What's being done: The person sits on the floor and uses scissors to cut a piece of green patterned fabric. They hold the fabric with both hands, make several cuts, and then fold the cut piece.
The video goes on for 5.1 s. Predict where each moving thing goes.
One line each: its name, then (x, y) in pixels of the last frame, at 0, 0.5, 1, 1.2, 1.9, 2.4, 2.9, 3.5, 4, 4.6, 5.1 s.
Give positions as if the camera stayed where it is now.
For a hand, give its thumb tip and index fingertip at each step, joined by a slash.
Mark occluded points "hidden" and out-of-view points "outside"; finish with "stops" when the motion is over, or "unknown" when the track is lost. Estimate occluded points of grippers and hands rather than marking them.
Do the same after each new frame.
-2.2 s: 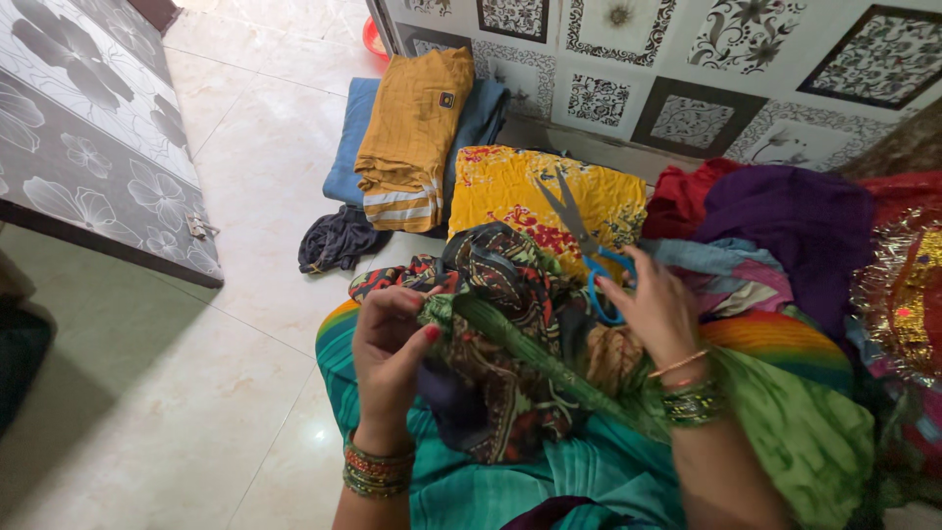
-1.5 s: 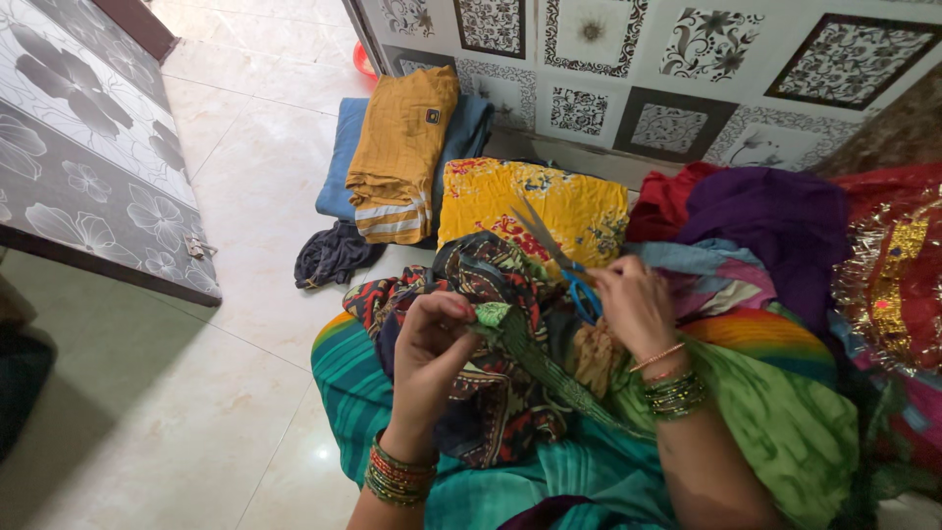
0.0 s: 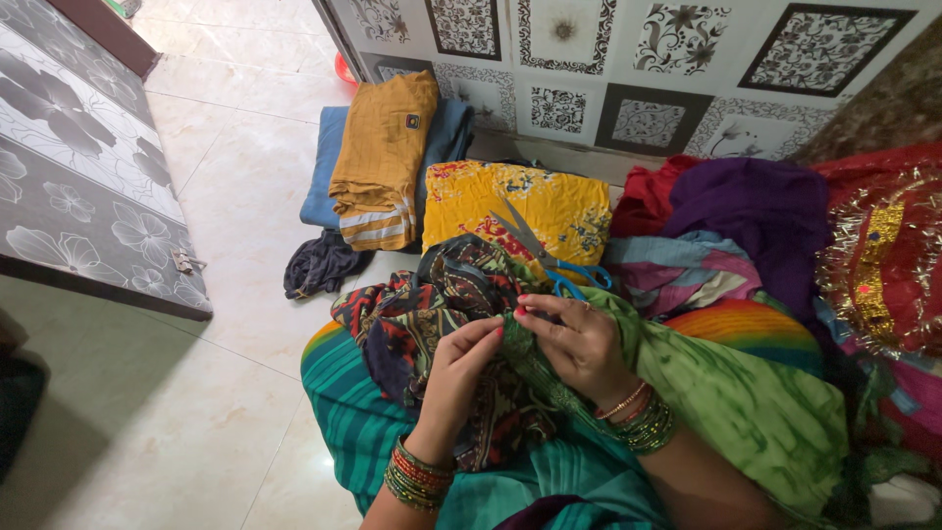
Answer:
left hand: (497, 334)/(511, 327) (511, 338)/(511, 322) (520, 346)/(521, 336) (512, 342)/(517, 335) (501, 333)/(514, 342) (490, 332)/(500, 330) (505, 336)/(509, 327) (483, 327)/(492, 340) (499, 336)/(508, 321) (505, 337)/(512, 326) (499, 336)/(505, 334)
right hand: (542, 330)/(520, 313) (530, 331)/(522, 307) (535, 320)/(530, 312) (532, 324)/(527, 315) (532, 334)/(527, 321) (529, 335)/(512, 322) (532, 330)/(528, 314) (527, 343)/(518, 337) (529, 331)/(527, 301) (534, 324)/(529, 295) (532, 330)/(529, 284)

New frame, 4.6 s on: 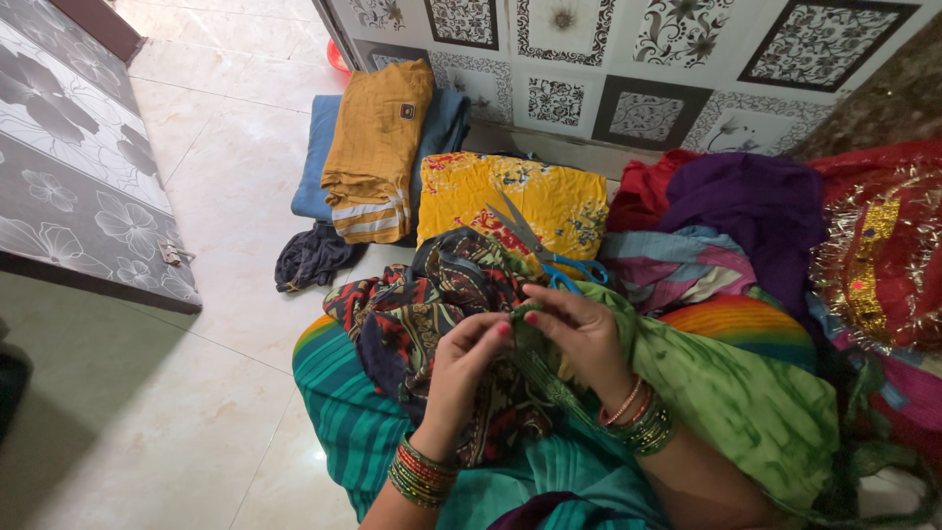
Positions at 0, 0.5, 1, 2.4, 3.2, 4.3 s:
green patterned fabric strip: (523, 327) (518, 324) (515, 329) (508, 334) (502, 295) (507, 280)
left hand: (504, 332)/(511, 321) (498, 331)/(504, 329) (492, 327)/(503, 329) (489, 331)/(504, 330) (519, 328)/(512, 301) (503, 305)/(507, 300)
right hand: (533, 319)/(528, 289) (531, 325)/(529, 279) (531, 328)/(531, 301) (527, 332)/(512, 323) (520, 293)/(512, 281) (518, 282)/(521, 270)

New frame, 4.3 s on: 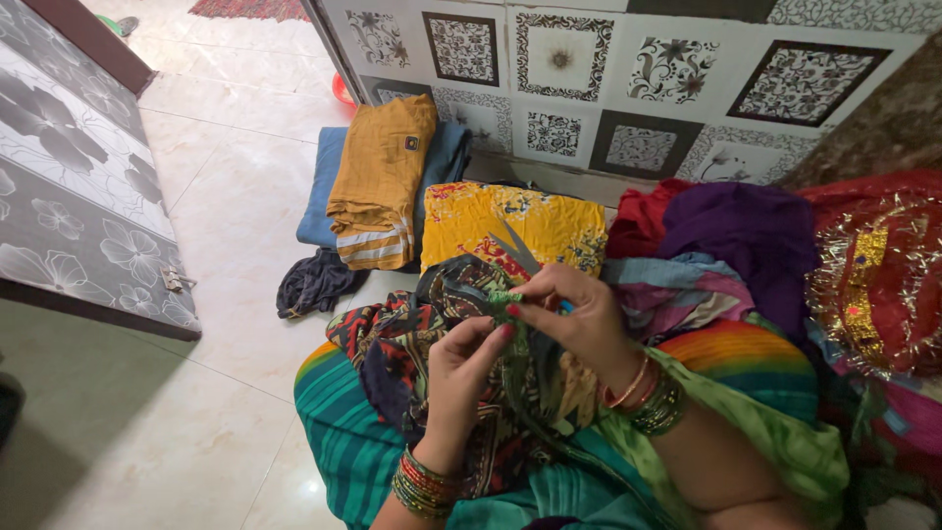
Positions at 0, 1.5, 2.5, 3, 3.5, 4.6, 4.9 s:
green patterned fabric strip: (505, 309) (497, 331) (495, 331) (489, 340) stops
left hand: (501, 333)/(505, 328) (472, 340)/(478, 323) (490, 346)/(493, 338) (454, 339)/(472, 339) (481, 348)/(481, 326) (468, 345)/(483, 335) (481, 349)/(487, 332)
right hand: (516, 311)/(519, 300) (505, 339)/(490, 304) (510, 327)/(491, 302) (511, 336)/(483, 326) (500, 342)/(490, 316) (511, 335)/(492, 335) (506, 341)/(491, 303)

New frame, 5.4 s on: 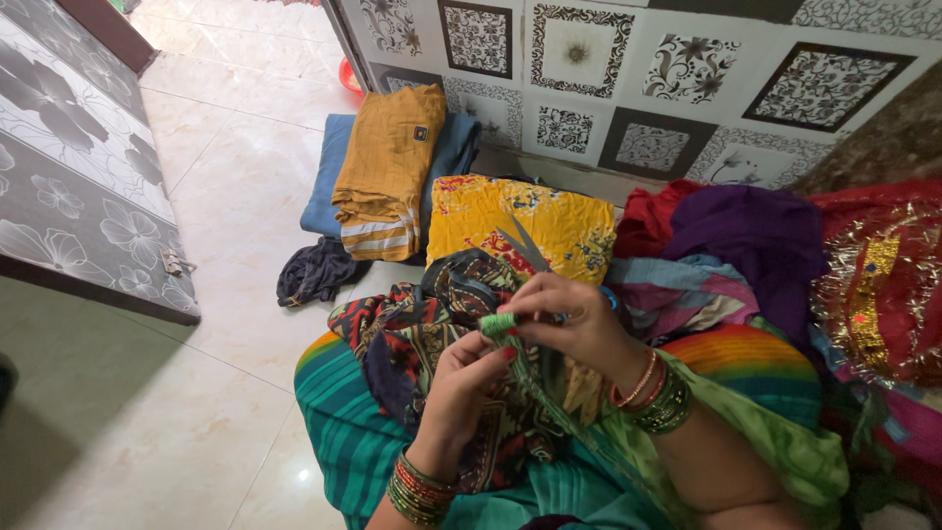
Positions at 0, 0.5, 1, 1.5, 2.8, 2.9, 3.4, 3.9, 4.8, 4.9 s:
green patterned fabric strip: (500, 330) (528, 294) (520, 308) (536, 306) (512, 317) (511, 318) (513, 341) (517, 333) (525, 310) (526, 311)
left hand: (504, 352)/(509, 345) (511, 365)/(508, 358) (519, 351)/(510, 339) (531, 370)/(523, 356) (520, 357)/(519, 352) (514, 352)/(516, 350) (506, 347)/(514, 336) (504, 352)/(495, 349) (512, 361)/(500, 348) (516, 363)/(503, 348)
right hand: (516, 331)/(504, 309) (546, 286)/(542, 266) (537, 302)/(534, 284) (551, 286)/(549, 274) (528, 313)/(528, 298) (528, 317)/(526, 301) (528, 343)/(526, 329) (531, 330)/(538, 317) (542, 294)/(546, 280) (540, 296)/(546, 284)

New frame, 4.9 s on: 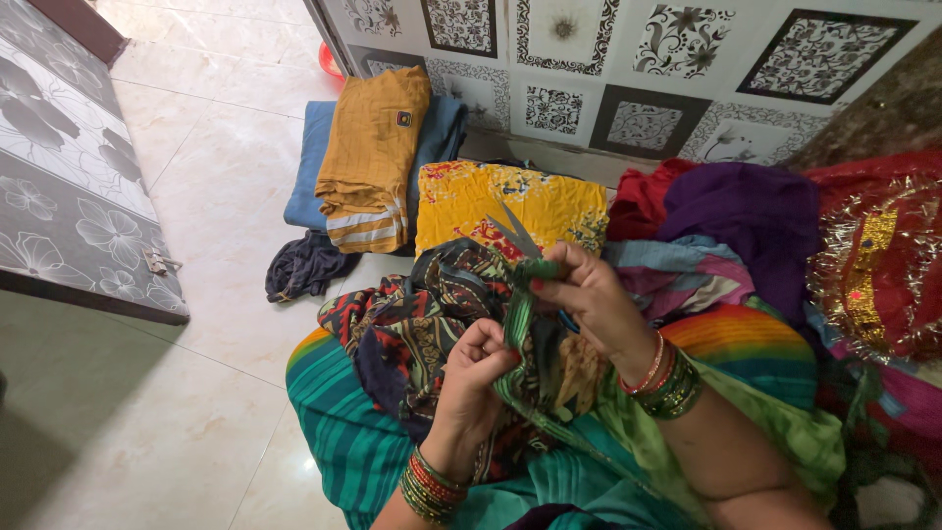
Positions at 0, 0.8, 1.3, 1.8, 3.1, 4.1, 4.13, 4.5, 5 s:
green patterned fabric strip: (523, 300) (526, 307) (521, 312) (519, 312) (506, 313) (503, 322) (503, 322) (503, 322) (495, 337)
left hand: (513, 354)/(500, 338) (532, 357)/(534, 343) (518, 357)/(530, 345) (521, 360)/(519, 344) (493, 333)/(489, 322) (493, 338)/(492, 332) (491, 337)/(491, 331) (502, 346)/(500, 341) (494, 352)/(498, 335)
right hand: (537, 284)/(543, 272) (533, 296)/(540, 282) (533, 297)/(539, 284) (531, 292)/(536, 279) (516, 324)/(514, 305) (512, 322)/(503, 309) (512, 324)/(504, 313) (512, 322)/(509, 312) (517, 324)/(494, 318)

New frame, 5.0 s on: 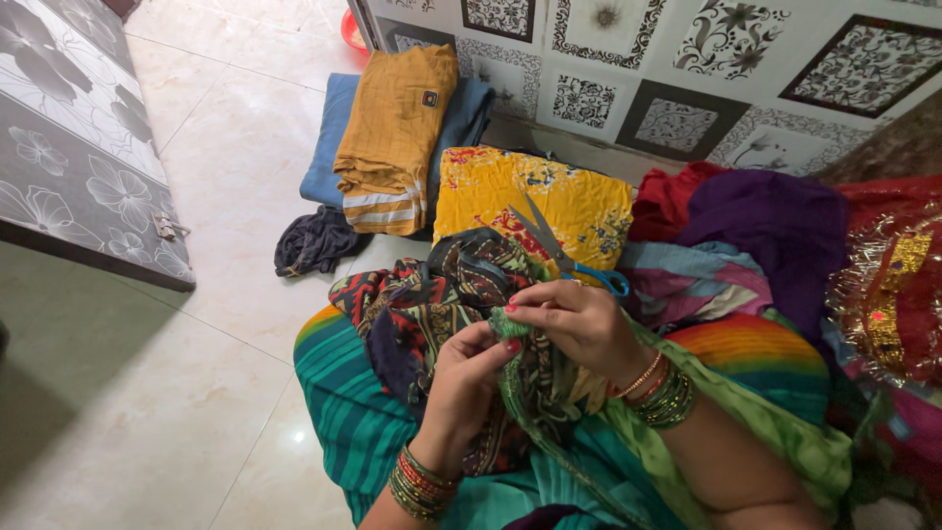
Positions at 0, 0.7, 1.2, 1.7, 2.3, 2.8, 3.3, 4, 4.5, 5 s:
left hand: (508, 343)/(513, 327) (509, 346)/(516, 328) (503, 340)/(510, 329) (510, 347)/(503, 339) (504, 347)/(501, 323) (514, 352)/(510, 331) (519, 359)/(523, 329) (510, 353)/(514, 325) (503, 350)/(505, 326) (511, 342)/(504, 324)
right hand: (535, 317)/(513, 309) (536, 327)/(506, 316) (522, 334)/(513, 312) (524, 321)/(525, 302) (536, 328)/(517, 319) (531, 328)/(524, 308) (528, 332)/(528, 309) (537, 331)/(525, 326) (540, 335)/(520, 334) (529, 327)/(522, 308)

